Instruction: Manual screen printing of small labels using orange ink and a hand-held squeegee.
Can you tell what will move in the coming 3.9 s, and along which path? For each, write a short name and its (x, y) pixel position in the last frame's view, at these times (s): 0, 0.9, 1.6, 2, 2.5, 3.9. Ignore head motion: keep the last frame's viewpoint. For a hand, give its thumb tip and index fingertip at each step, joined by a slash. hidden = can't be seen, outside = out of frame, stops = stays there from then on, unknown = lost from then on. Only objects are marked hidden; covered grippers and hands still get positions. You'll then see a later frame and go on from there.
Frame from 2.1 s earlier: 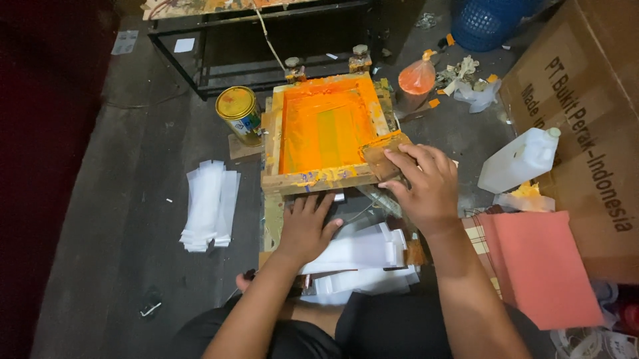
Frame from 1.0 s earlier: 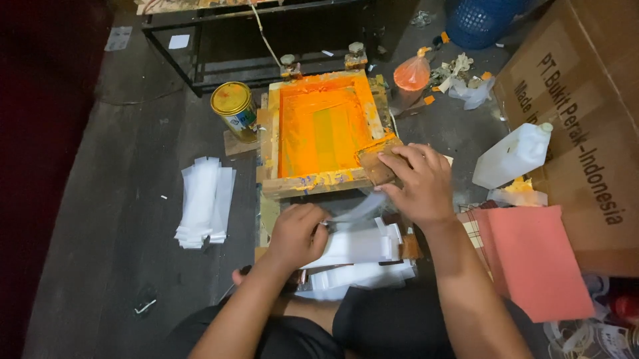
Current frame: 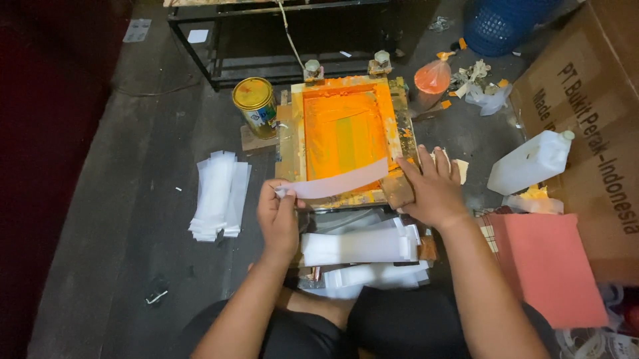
translucent white label strip: (334, 184) (340, 189) (365, 173) (373, 177) (369, 181) (324, 206)
left hand: (291, 190)/(295, 187) (327, 199)/(330, 196) (340, 214)/(344, 214) (333, 220)/(341, 216) (324, 219)/(332, 215) (266, 239)/(272, 226)
right hand: (405, 211)/(400, 160) (330, 217)/(331, 214) (357, 186)/(359, 191) (376, 176)/(376, 172) (390, 169)/(390, 166) (378, 189)/(380, 176)

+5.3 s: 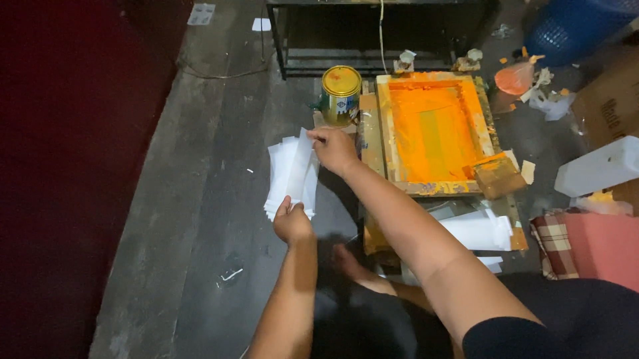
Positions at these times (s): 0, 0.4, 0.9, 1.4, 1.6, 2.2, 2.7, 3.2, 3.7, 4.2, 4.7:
left hand: (300, 207)/(287, 198) (303, 205)/(285, 201) (306, 204)/(285, 203) (309, 202)/(282, 197) (324, 199)/(295, 184) (423, 245)/(414, 203) (427, 247)/(433, 207) (413, 241)/(419, 220) (415, 242)/(417, 235) (424, 244)/(419, 245) (424, 245)/(419, 245)
right hand: (317, 142)/(307, 135) (299, 156)/(296, 142) (292, 181)/(291, 155) (348, 213)/(342, 180) (408, 215)/(398, 185) (524, 240)/(524, 222) (513, 238)/(518, 220) (484, 245)/(483, 216) (479, 247)/(473, 229) (486, 249)/(482, 240) (483, 253)/(480, 243)

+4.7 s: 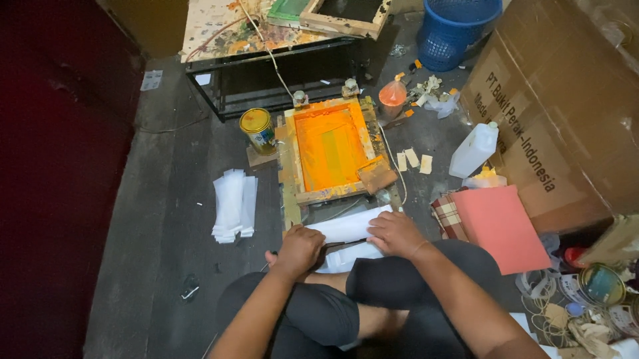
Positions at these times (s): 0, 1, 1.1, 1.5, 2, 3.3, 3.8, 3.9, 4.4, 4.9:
translucent white label strip: (347, 224) (346, 225) (347, 221) (346, 221) (345, 219) (341, 219) (342, 240) (348, 241) (347, 230) (341, 223)
left hand: (323, 242)/(320, 243) (303, 227)/(311, 221) (304, 227)/(313, 222) (304, 227)/(311, 218) (307, 224)/(305, 214) (302, 219)/(298, 210) (318, 222)/(324, 214) (327, 228)/(334, 217) (343, 235)/(335, 213) (324, 261)/(324, 251)
right hand: (370, 239)/(370, 231) (378, 224)/(373, 198) (378, 222)/(378, 192) (380, 217)/(374, 216) (385, 218)/(382, 208) (377, 232)/(377, 202) (358, 260)/(359, 243) (354, 258)/(358, 236) (350, 230)/(351, 232) (352, 215)/(349, 213)

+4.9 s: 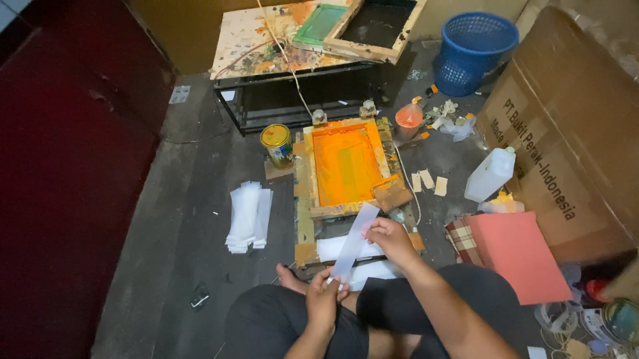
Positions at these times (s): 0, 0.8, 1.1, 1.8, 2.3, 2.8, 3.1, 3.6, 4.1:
wooden printing screen with orange ink: (346, 167) (346, 167) (344, 164) (335, 155) (331, 125) (330, 117) (329, 113) (330, 114) (333, 128)
wooden squeegee: (391, 193) (388, 191) (387, 189) (382, 170) (373, 115) (371, 100) (371, 95) (373, 97) (376, 123)
translucent white label strip: (354, 242) (348, 203) (347, 206) (346, 212) (348, 200) (345, 176) stops
left hand: (336, 280)/(336, 270) (333, 241)/(333, 236) (332, 242)/(332, 237) (341, 250)/(338, 245) (347, 224)/(344, 222) (349, 202)/(343, 200) (353, 201)/(342, 201) (356, 204)/(340, 208) (300, 193)/(310, 190)
right hand: (366, 235)/(363, 232) (374, 220)/(368, 193) (371, 216)/(368, 193) (367, 191)/(367, 178) (366, 131)/(368, 122) (365, 115)/(365, 108) (362, 111)/(363, 104) (364, 113)/(364, 105) (367, 138)/(368, 128)

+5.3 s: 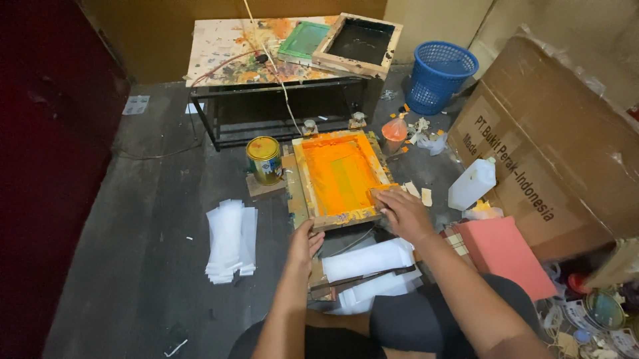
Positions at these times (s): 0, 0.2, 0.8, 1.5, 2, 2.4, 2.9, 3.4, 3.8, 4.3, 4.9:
wooden squeegee: (385, 196) (371, 196) (335, 152) (350, 192) (363, 205) (344, 157) (341, 170) (350, 197) (355, 206) (346, 158) (347, 174)
right hand: (384, 208)/(377, 197) (371, 196)/(364, 189) (335, 155)/(329, 145) (345, 197)/(342, 193) (355, 208)/(357, 210) (340, 160)/(336, 159) (338, 178)/(331, 170) (343, 197)/(342, 199) (348, 206)/(347, 211) (342, 161)/(336, 159) (343, 179)/(337, 177)

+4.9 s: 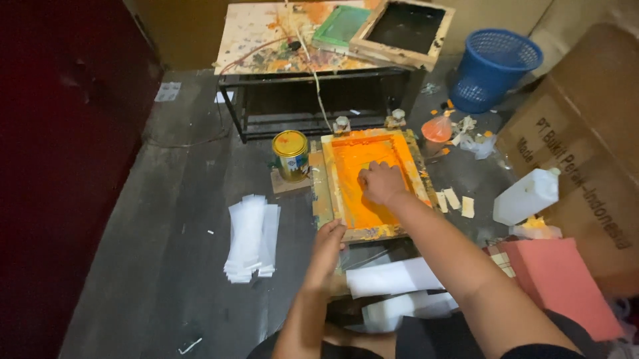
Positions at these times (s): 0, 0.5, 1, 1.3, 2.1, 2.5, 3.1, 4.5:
wooden squeegee: (373, 179) (386, 217) (383, 209) (373, 174) (372, 182) (386, 214) (390, 225) (386, 220)
right hand: (369, 185)/(363, 182) (381, 222)/(374, 223) (381, 214)/(373, 217) (371, 178)/(364, 178) (367, 188)/(362, 180) (380, 222)/(377, 218) (388, 233)/(380, 225) (381, 228)/(374, 224)

